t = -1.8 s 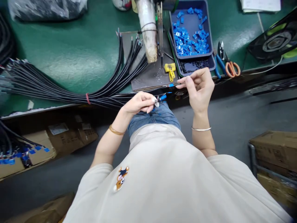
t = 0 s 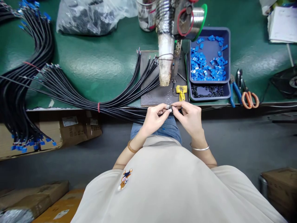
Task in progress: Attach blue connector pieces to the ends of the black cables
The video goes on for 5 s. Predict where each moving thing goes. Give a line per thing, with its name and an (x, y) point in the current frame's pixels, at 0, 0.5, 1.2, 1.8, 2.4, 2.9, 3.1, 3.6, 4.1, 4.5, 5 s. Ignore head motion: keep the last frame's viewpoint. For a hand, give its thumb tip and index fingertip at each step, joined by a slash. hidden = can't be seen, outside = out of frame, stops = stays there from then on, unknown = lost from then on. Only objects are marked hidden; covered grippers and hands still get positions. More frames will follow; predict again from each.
black cable: (165, 109) (167, 108) (166, 100) (167, 94) (167, 93) (167, 92) (167, 93) (167, 93) stops
blue connector piece: (175, 104) (176, 101) (175, 97) (175, 91) (175, 91) (175, 91) (175, 91) (176, 91) (175, 94) stops
left hand: (171, 110)/(170, 112) (171, 109)/(172, 105) (174, 100)/(171, 104) (176, 92)/(172, 96) (177, 92)/(172, 95) (175, 92)/(171, 95) (174, 93)/(172, 95) (173, 94)/(173, 95) (173, 97)/(171, 99) (173, 95)/(173, 94) (175, 96)/(172, 97)
right hand: (173, 108)/(171, 107) (175, 107)/(174, 109) (177, 104)/(178, 104) (178, 98)/(179, 99) (178, 98)/(179, 99) (178, 97)/(177, 98) (178, 97)/(179, 99) (178, 97)/(177, 98) (179, 99)/(178, 100) (178, 96)/(176, 98) (179, 99)/(178, 100)

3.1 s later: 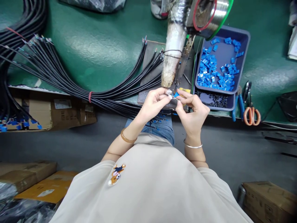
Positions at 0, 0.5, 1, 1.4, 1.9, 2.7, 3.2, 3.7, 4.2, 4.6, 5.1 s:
black cable: (167, 95) (168, 95) (167, 98) (167, 95) (167, 97) (167, 97) (167, 98) (159, 125) hidden hidden hidden
blue connector piece: (176, 95) (177, 95) (176, 97) (176, 95) (176, 97) (176, 97) (176, 97) (167, 126) hidden hidden hidden
black cable: hidden hidden hidden hidden hidden hidden hidden hidden (152, 84) (150, 92) (142, 117)
left hand: (175, 97)/(172, 99) (174, 98)/(173, 98) (173, 100)/(171, 102) (173, 98)/(173, 98) (175, 100)/(172, 101) (176, 99)/(171, 103) (176, 99)/(171, 102) (167, 129)/(167, 129) (152, 86)/(151, 86) (152, 95)/(151, 94) (148, 121)/(148, 121)
right hand: (178, 102)/(179, 104) (178, 101)/(177, 103) (179, 104)/(177, 105) (178, 100)/(176, 102) (179, 104)/(177, 105) (179, 103)/(177, 105) (177, 104)/(176, 107) (200, 103)/(202, 106) (290, 131)/(239, 112) (216, 97)/(215, 97) (212, 98)/(212, 97)

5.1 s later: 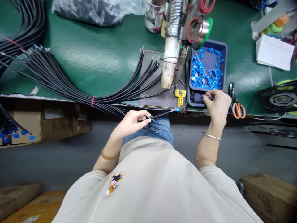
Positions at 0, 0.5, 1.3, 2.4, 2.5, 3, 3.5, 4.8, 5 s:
black cable: (145, 118) (168, 115) (159, 109) (112, 106) (114, 116) (162, 107) (165, 107) stops
thin solder wire strand: (201, 65) (203, 67) (202, 66) (201, 67) (201, 68) (192, 85) (187, 83) stops
left hand: (151, 120)/(150, 121) (172, 118)/(173, 119) (167, 111)/(162, 111) (132, 130)/(137, 135) (142, 137)/(137, 142) (169, 108)/(164, 111) (171, 108)/(167, 110) stops
right hand: (204, 97)/(205, 96) (204, 97)/(204, 97) (203, 96)/(204, 95) (209, 93)/(208, 94) (213, 93)/(211, 94) (184, 111)/(183, 112) (174, 107)/(173, 107) (174, 109)/(174, 110) (173, 108)/(173, 110)

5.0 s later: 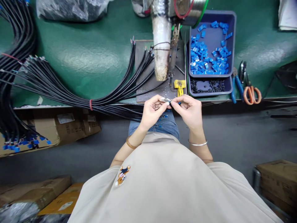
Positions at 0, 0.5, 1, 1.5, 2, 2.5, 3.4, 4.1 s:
black cable: (162, 102) (163, 101) (161, 102) (161, 103) (164, 101) (165, 103) (164, 103) (157, 96)
thin solder wire strand: (185, 71) (185, 72) (183, 69) (183, 70) (185, 71) (186, 73) (191, 82) (210, 46)
small black plastic piece: (170, 101) (171, 102) (169, 102) (169, 103) (173, 102) (173, 102) (172, 105) (164, 96)
left hand: (170, 104)/(167, 104) (170, 103)/(168, 103) (170, 103)/(166, 105) (172, 104)/(167, 107) (173, 102)/(168, 105) (173, 105)/(171, 106) (173, 106)/(170, 106) (165, 98)/(162, 99)
right hand: (171, 102)/(171, 104) (173, 103)/(173, 105) (172, 103)/(169, 101) (171, 105)/(172, 107) (175, 101)/(174, 102) (176, 101)/(175, 103) (195, 99)/(191, 99) (207, 65)/(209, 65)

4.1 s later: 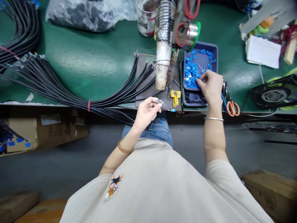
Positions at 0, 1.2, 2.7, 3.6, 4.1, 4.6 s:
black cable: (155, 102) (161, 103) (161, 97) stops
blue connector piece: hidden (172, 103) (170, 96) stops
left hand: (163, 105)/(160, 105) (168, 104)/(165, 107) (170, 98)/(166, 101) (166, 99)/(165, 101) (167, 100)/(165, 102) (168, 98)/(166, 100)
right hand: (198, 81)/(199, 81) (175, 106)/(175, 107) (173, 104)/(174, 108) (172, 103)/(173, 106) stops

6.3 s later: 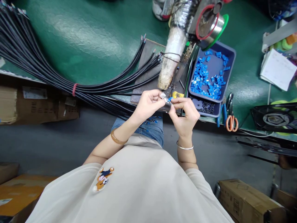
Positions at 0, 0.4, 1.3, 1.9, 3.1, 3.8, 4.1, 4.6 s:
black cable: (160, 97) (160, 96) (161, 99) (161, 98) (156, 113) (156, 111) (156, 108) (157, 108)
blue connector piece: (169, 100) (171, 98) (170, 100) (171, 99) (169, 113) (169, 110) stops
left hand: (170, 102)/(164, 102) (170, 101)/(165, 101) (166, 102)/(165, 104) (166, 101)/(166, 103) (163, 118)/(158, 122) (163, 115)/(164, 115) (163, 113)/(161, 113) (165, 111)/(161, 112)
right hand: (172, 106)/(172, 110) (172, 104)/(173, 108) (173, 105)/(172, 109) (173, 104)/(171, 108) (186, 111)/(185, 111) (168, 114)/(167, 111) (168, 114)/(167, 115) (167, 115)/(165, 109)

